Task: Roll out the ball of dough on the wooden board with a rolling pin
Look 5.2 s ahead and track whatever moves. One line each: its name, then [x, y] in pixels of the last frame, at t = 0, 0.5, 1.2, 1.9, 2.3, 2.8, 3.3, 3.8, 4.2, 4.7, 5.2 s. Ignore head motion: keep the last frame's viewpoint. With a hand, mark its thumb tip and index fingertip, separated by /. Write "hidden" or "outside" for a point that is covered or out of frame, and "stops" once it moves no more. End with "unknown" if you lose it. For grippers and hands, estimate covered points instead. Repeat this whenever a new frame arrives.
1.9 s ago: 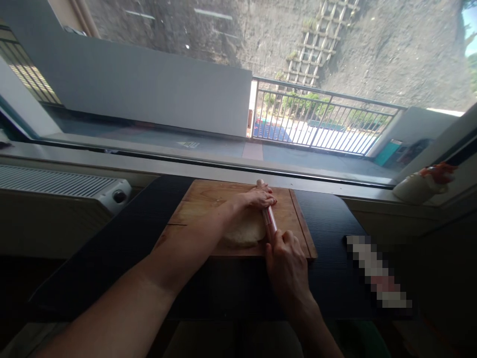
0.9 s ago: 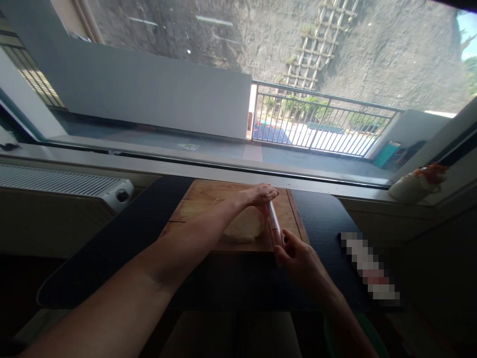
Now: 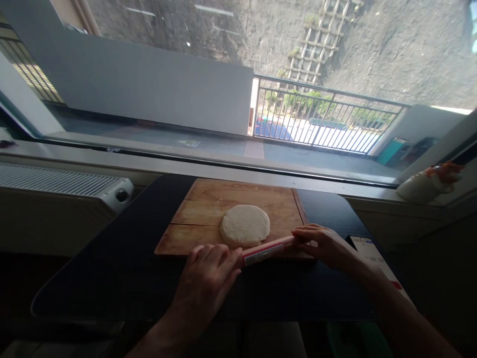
wooden rolling pin: [253, 256] [252, 244] [244, 247] [234, 248] [233, 248] [224, 248] [222, 237] [221, 233] [220, 231] [212, 234] [226, 230]
left hand: [233, 262]/[243, 246] [231, 260]/[239, 244] [223, 259]/[229, 243] [213, 263]/[221, 243] [208, 260]/[218, 242] [198, 253]/[209, 234] [201, 237]/[212, 221] [200, 230]/[211, 215] [208, 220]/[214, 206] [211, 216]/[215, 201] [222, 210]/[225, 198]
right hand: [299, 240]/[289, 231] [294, 237]/[285, 227] [297, 243]/[292, 223] [276, 251]/[271, 231] [266, 253]/[261, 238] [253, 253]/[250, 240] [251, 255]/[246, 240] [243, 260]/[238, 241] [236, 260]/[231, 239] [229, 266]/[223, 240] [230, 260]/[227, 236]

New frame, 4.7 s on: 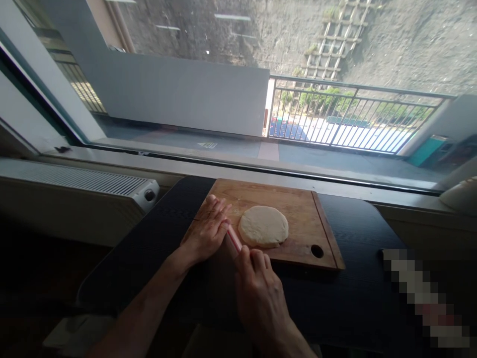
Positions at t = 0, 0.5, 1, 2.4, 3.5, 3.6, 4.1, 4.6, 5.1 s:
wooden rolling pin: [233, 240] [246, 236] [242, 235] [255, 241] [254, 243] [252, 250] [263, 237] [267, 247] [272, 255]
left hand: [231, 221]/[235, 206] [242, 216]/[245, 203] [244, 214]/[248, 203] [251, 226]/[251, 218] [252, 223]/[251, 217] [251, 224]/[251, 217] [257, 222]/[255, 214] [260, 238]/[255, 219] [259, 257]/[255, 234]
right hand: [250, 276]/[244, 248] [251, 269]/[247, 243] [250, 273]/[247, 243] [278, 270]/[267, 245] [276, 276]/[268, 248] [276, 278]/[267, 250] [285, 273]/[278, 248] [296, 274]/[289, 252] [310, 267]/[303, 249]

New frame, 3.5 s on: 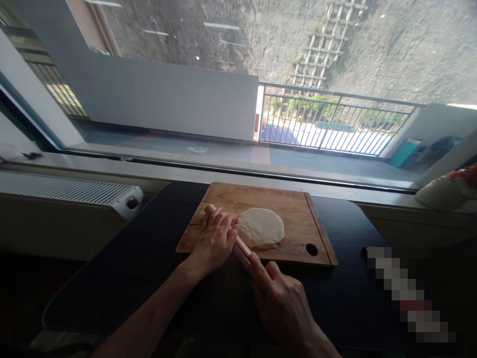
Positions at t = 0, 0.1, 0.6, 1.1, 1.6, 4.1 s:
wooden rolling pin: [240, 247] [238, 254] [250, 240] [253, 251] [259, 258] [354, 272]
left hand: [238, 227]/[238, 220] [237, 228]/[238, 221] [243, 225]/[242, 217] [246, 242]/[241, 222] [245, 261]/[241, 238] [263, 231]/[254, 210]
right hand: [263, 280]/[253, 251] [262, 282]/[253, 253] [272, 276]/[264, 250] [283, 276]/[276, 254] [297, 267]/[289, 250] [393, 324]/[384, 288]

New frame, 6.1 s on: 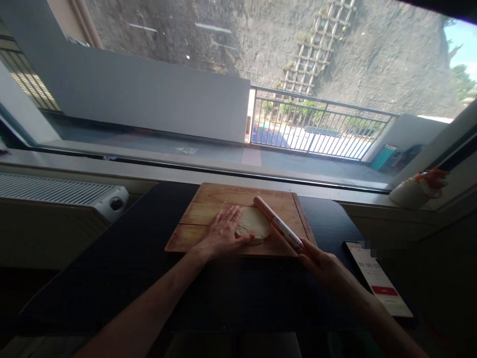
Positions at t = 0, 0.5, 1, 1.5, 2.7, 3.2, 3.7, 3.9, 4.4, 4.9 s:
wooden rolling pin: [282, 226] [247, 219] [236, 214] [238, 212] [247, 209] [256, 213] [260, 214] [261, 213] [261, 221] [263, 225]
left hand: [250, 232]/[243, 210] [231, 211]/[234, 203] [230, 223]/[233, 211] [231, 223]/[232, 211] [246, 200]/[246, 197] [254, 205]/[252, 200] [260, 204]/[259, 200] [262, 204]/[260, 206] [265, 208]/[264, 209] [268, 215]/[270, 214]
right hand: [312, 251]/[305, 234] [275, 225]/[268, 216] [253, 193]/[251, 193] [250, 189]/[248, 192] [263, 200]/[263, 198] [273, 220]/[276, 210] [274, 231]/[278, 219] [266, 242]/[270, 223] [261, 251]/[266, 229] [270, 268]/[268, 242]

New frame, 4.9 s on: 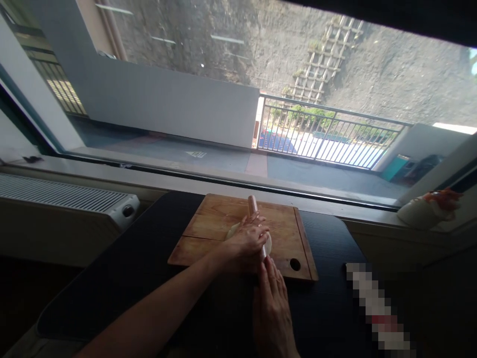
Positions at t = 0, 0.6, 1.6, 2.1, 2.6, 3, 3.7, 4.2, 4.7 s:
wooden rolling pin: [261, 245] [250, 242] [239, 232] [244, 238] [231, 240] [229, 240] [216, 238] [219, 236] [223, 235]
left hand: [267, 234]/[269, 232] [257, 245]/[262, 231] [245, 255]/[250, 238] [238, 273]/[256, 255] [214, 266]/[218, 250] [205, 275]/[207, 261] [196, 268]/[201, 254] [187, 264]/[194, 253] [197, 259]/[201, 247]
right hand: [265, 291]/[264, 264] [323, 279]/[324, 257] [332, 274]/[331, 254] [246, 210]/[238, 205] [229, 218]/[227, 216] [213, 239]/[213, 226] [194, 231]/[199, 215] [201, 234]/[202, 222] [206, 230]/[208, 222]

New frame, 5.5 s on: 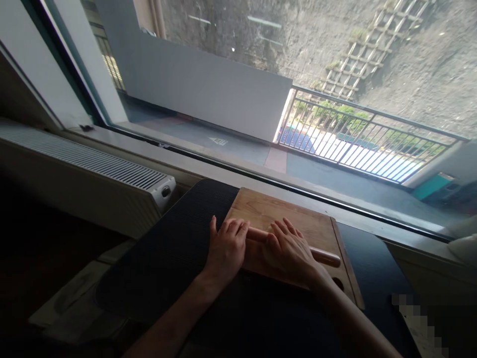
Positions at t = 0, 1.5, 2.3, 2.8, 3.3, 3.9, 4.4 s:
wooden rolling pin: [283, 244] [301, 242] hidden hidden [311, 250] [309, 246] [301, 244]
left hand: [245, 235]/[253, 222] [290, 217]/[288, 210] unknown
right hand: [272, 230]/[269, 224] [327, 288]/[325, 261] [348, 312]/[348, 282] [402, 329]/[400, 302] [415, 309]/[408, 283] [310, 223]/[302, 220] [309, 221]/[302, 225]

